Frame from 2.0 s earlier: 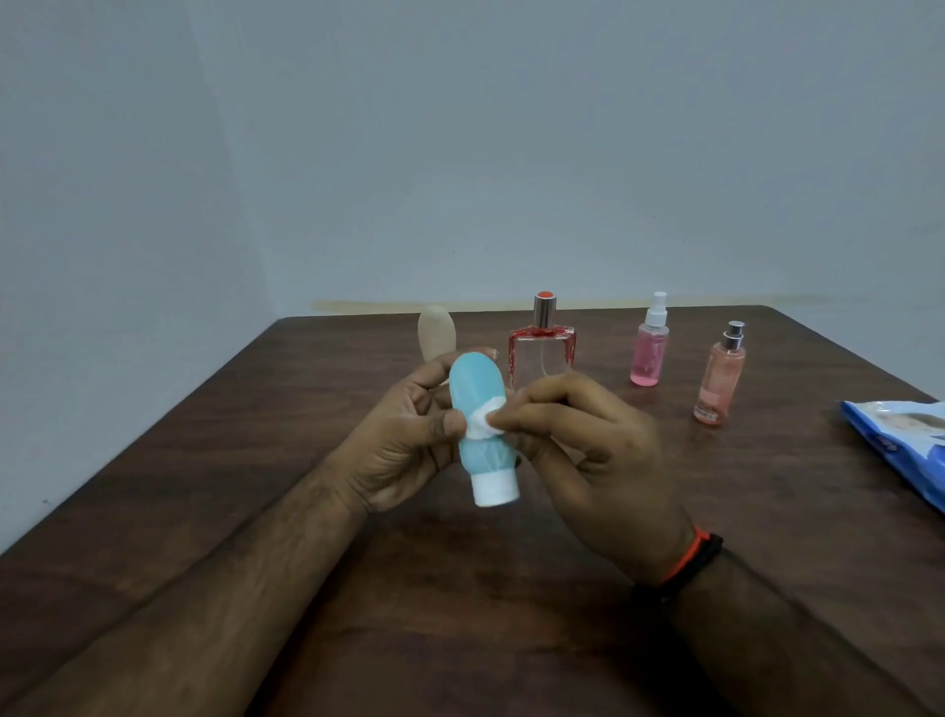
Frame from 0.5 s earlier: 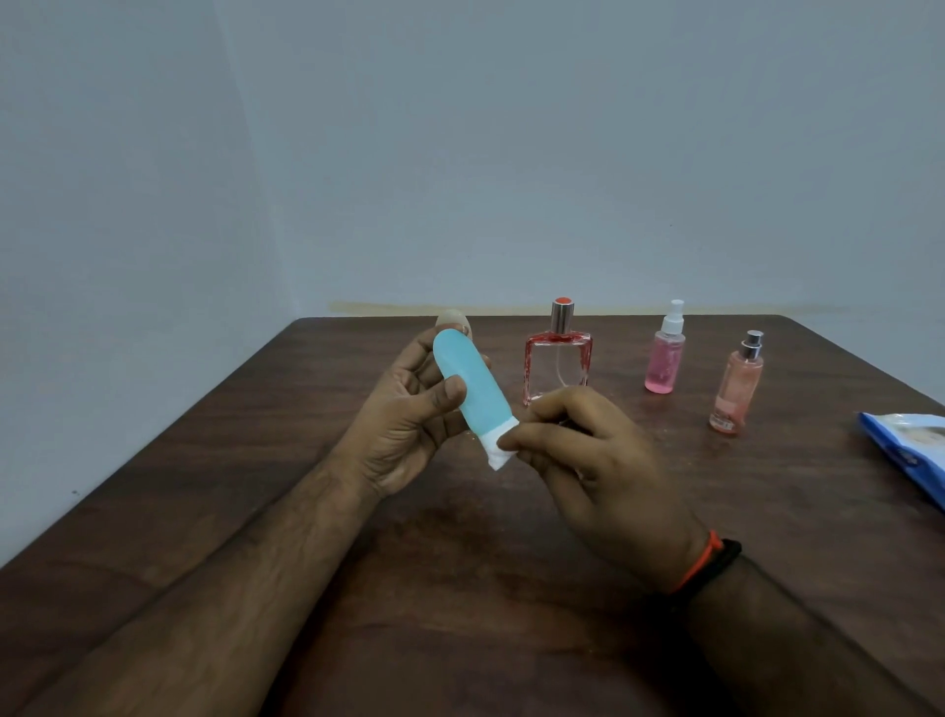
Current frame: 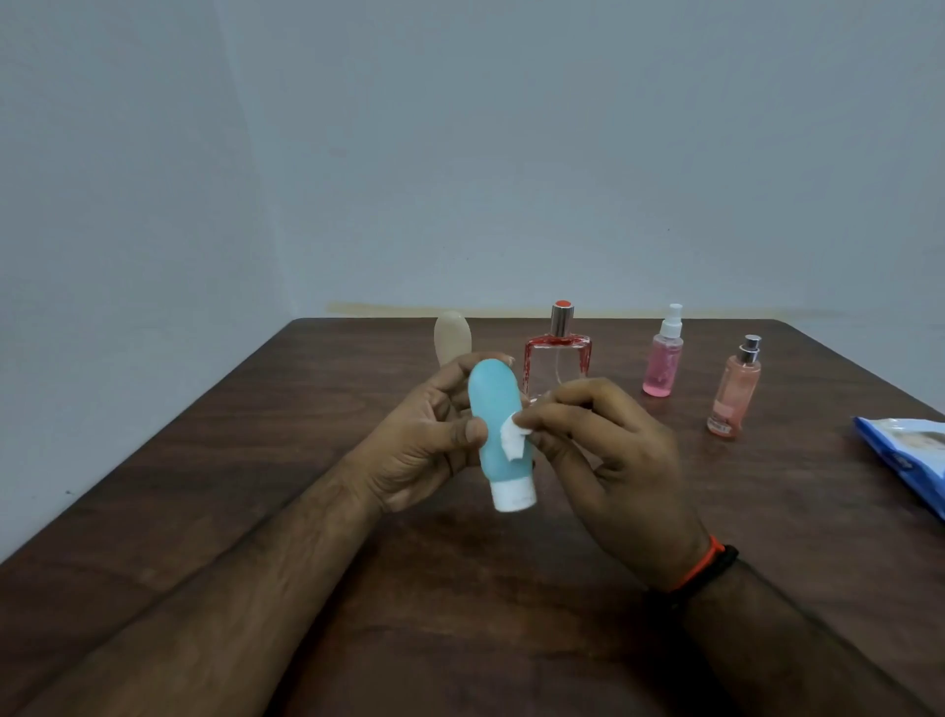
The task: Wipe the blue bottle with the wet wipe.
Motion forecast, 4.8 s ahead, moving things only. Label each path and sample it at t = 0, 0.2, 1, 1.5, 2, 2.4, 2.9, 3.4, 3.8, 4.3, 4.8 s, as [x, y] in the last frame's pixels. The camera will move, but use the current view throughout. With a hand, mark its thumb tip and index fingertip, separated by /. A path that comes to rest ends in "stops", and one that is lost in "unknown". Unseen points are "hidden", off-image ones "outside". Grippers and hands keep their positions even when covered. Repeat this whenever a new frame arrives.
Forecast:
blue squeeze bottle: [501, 432] [521, 460] [481, 425] [524, 454] [531, 436] [532, 423] [518, 426] [483, 402] [491, 411] [530, 461] [521, 453]
white wet wipe: [514, 436] [534, 409] [507, 435] [534, 403] [536, 401] [553, 386] [539, 397] [520, 428] [510, 438] [543, 398] [544, 407]
left hand: [499, 428]/[515, 363] [526, 455]/[548, 391] [475, 409]/[505, 355] [543, 456]/[540, 379] [527, 415]/[526, 363] [501, 405]/[514, 369] [505, 399]/[520, 359] [470, 374]/[490, 329] [482, 382]/[501, 333] [527, 425]/[550, 377] [513, 417]/[537, 366]
right hand: [542, 426]/[530, 409] [562, 404]/[556, 385] [532, 440]/[522, 421] [557, 405]/[547, 379] [551, 408]/[542, 389] [573, 391]/[561, 369] [557, 409]/[547, 387] [541, 428]/[530, 414] [535, 437]/[525, 422] [566, 398]/[562, 380] [567, 401]/[560, 384]

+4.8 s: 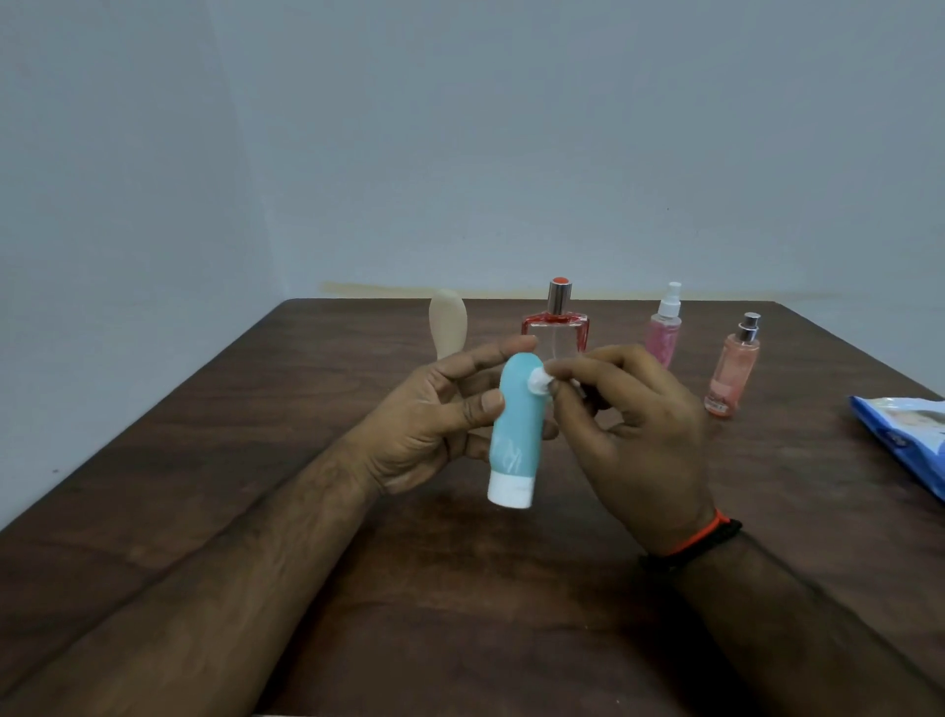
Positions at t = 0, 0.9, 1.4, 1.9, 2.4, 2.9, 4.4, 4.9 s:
blue squeeze bottle: [517, 429] [498, 395] [490, 383] [485, 382] [507, 439] [515, 426] [495, 397] [463, 362]
white wet wipe: [540, 383] [508, 403] [498, 410] [485, 416] [512, 386] [510, 380] [516, 379] [479, 421]
left hand: [509, 392]/[534, 341] [490, 372]/[498, 322] [477, 357]/[485, 315] [478, 356]/[485, 313] [502, 395]/[525, 346] [518, 411]/[521, 340] [488, 370]/[508, 349] [438, 339]/[451, 322]
right hand: [564, 376]/[558, 359] [529, 410]/[525, 393] [519, 425]/[508, 420] [504, 426]/[497, 411] [548, 393]/[542, 366] [545, 399]/[528, 372] [550, 392]/[539, 363] [505, 433]/[494, 415]

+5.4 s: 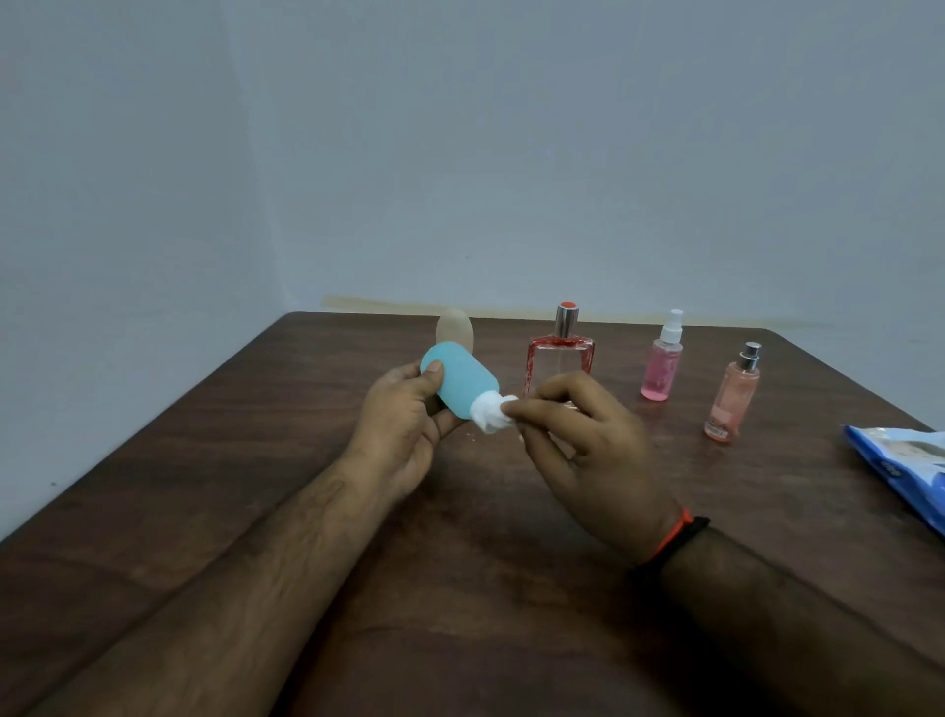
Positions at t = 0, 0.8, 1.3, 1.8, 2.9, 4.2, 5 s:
blue squeeze bottle: [462, 381] [447, 371] [448, 374] [444, 368] [496, 392] [456, 379] [434, 374]
white wet wipe: [495, 412] [491, 393] [486, 401] [488, 403] [511, 369] [479, 394] [520, 396]
left hand: [437, 366]/[446, 366] [420, 349]/[434, 351] [424, 352]/[437, 354] [421, 344]/[435, 347] [482, 363]/[480, 338] [458, 350]/[439, 338] [481, 358]/[424, 340]
right hand: [524, 421]/[514, 400] [514, 395]/[507, 381] [509, 404]/[502, 390] [512, 401]/[504, 392] [543, 372]/[527, 359] [503, 403]/[485, 389] [537, 399]/[520, 381]

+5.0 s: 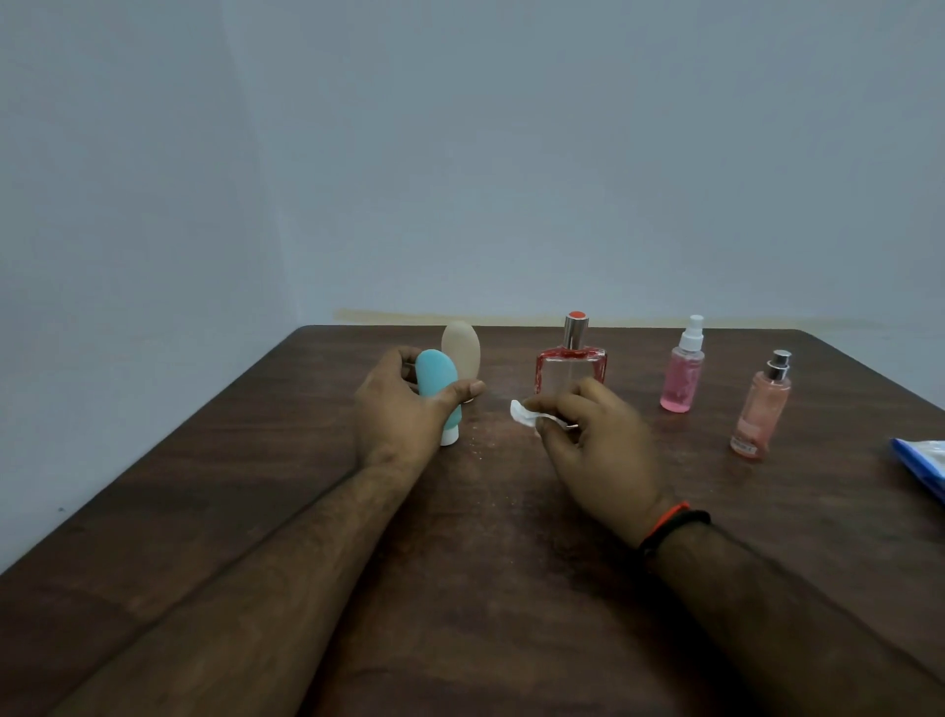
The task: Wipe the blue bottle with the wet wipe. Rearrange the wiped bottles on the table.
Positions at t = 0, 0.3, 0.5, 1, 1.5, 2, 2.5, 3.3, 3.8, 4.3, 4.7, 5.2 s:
white wet wipe: [526, 414] [526, 415] [527, 416] [527, 418] [521, 375] hidden hidden [590, 413] [656, 423] [621, 398] [617, 403] [780, 417]
left hand: [484, 374]/[426, 355] [492, 380]/[431, 358] [491, 379]/[428, 361] [494, 380]/[430, 361] [398, 326]/[402, 331] [444, 340]/[444, 317] [440, 343]/[443, 324] [446, 426]/[431, 361] [436, 396]/[397, 345] [588, 415]/[531, 366] [583, 416]/[563, 378] [703, 430]/[700, 400]
right hand: [544, 416]/[526, 397] [542, 417]/[526, 397] [542, 418]/[526, 397] [543, 417]/[525, 394] [521, 353]/[492, 346] [485, 318]/[483, 312] [481, 333]/[479, 332] [554, 411]/[554, 401] [624, 428]/[625, 414] [593, 398]/[612, 374] [599, 403]/[595, 380] [754, 403]/[742, 383]

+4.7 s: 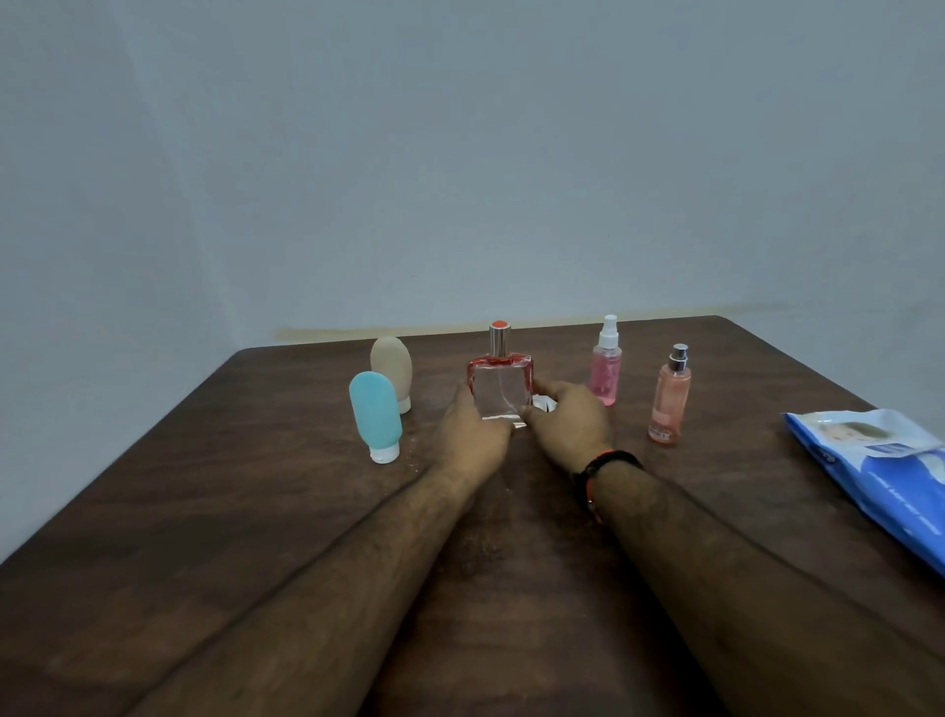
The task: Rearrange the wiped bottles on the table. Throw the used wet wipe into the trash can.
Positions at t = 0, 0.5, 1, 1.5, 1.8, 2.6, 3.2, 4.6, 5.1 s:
white wet wipe: [543, 404] [680, 405] [695, 418] [706, 421] [687, 410] [645, 385] [723, 435] outside outside
left hand: [510, 420]/[492, 384] [614, 424]/[610, 397] [655, 434]/[646, 385] [641, 435]/[624, 384] [611, 396]/[584, 364] [612, 388]/[600, 356] [618, 442]/[598, 404] outside outside
right hand: [526, 406]/[523, 383] [658, 395]/[647, 377] [666, 423]/[663, 395] [672, 431]/[671, 401] [682, 405]/[648, 383] [653, 378]/[625, 376] [722, 439]/[729, 444] outside outside

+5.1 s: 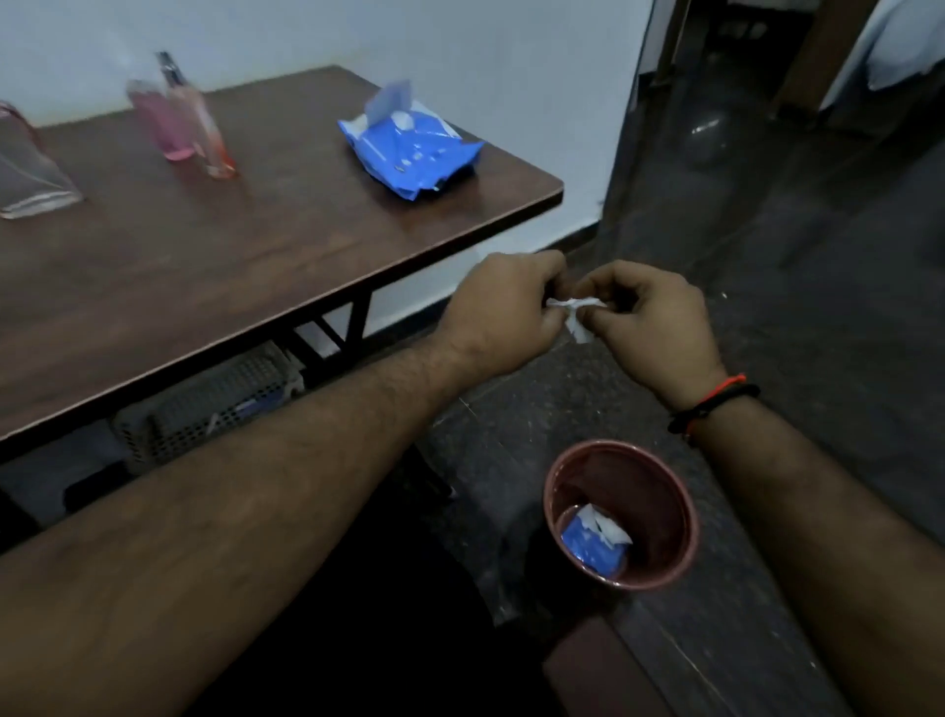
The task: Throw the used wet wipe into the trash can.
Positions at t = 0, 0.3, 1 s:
white wet wipe: [577, 315] [619, 406] [624, 513]
left hand: [567, 304]/[556, 300] [611, 406]/[604, 397] [578, 527]/[598, 484]
right hand: [583, 310]/[575, 295] [629, 405]/[614, 391] [634, 521]/[633, 514]

